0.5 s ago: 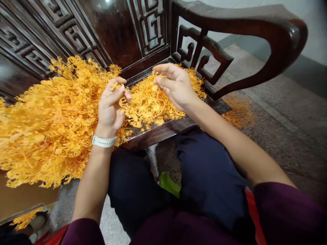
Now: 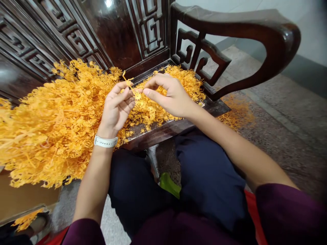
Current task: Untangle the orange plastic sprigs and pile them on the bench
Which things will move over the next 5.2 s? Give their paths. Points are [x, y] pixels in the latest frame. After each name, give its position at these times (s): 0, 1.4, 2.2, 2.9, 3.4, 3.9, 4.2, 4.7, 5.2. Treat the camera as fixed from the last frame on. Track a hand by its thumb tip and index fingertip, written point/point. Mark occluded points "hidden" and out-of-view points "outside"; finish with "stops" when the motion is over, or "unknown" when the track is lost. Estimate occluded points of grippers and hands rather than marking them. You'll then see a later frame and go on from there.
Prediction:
tangled orange plastic sprigs: [142, 104] [132, 104] [140, 103] [139, 101] [129, 98] [125, 96] [125, 98] [129, 102] [123, 100]
left hand: [132, 89]/[130, 85] [108, 78]/[114, 93] [132, 95]/[132, 85] [132, 91]/[129, 87] [111, 90]/[105, 87] [104, 94]/[95, 91] [107, 94]/[95, 92] [110, 94]/[102, 91] [102, 86]/[95, 87]
right hand: [141, 93]/[146, 96] [158, 74]/[163, 76] [155, 88]/[155, 76] [147, 97]/[153, 97] [166, 67]/[170, 75] [180, 59]/[180, 67] [182, 58]/[180, 67] [184, 58]/[177, 62] [196, 50]/[190, 60]

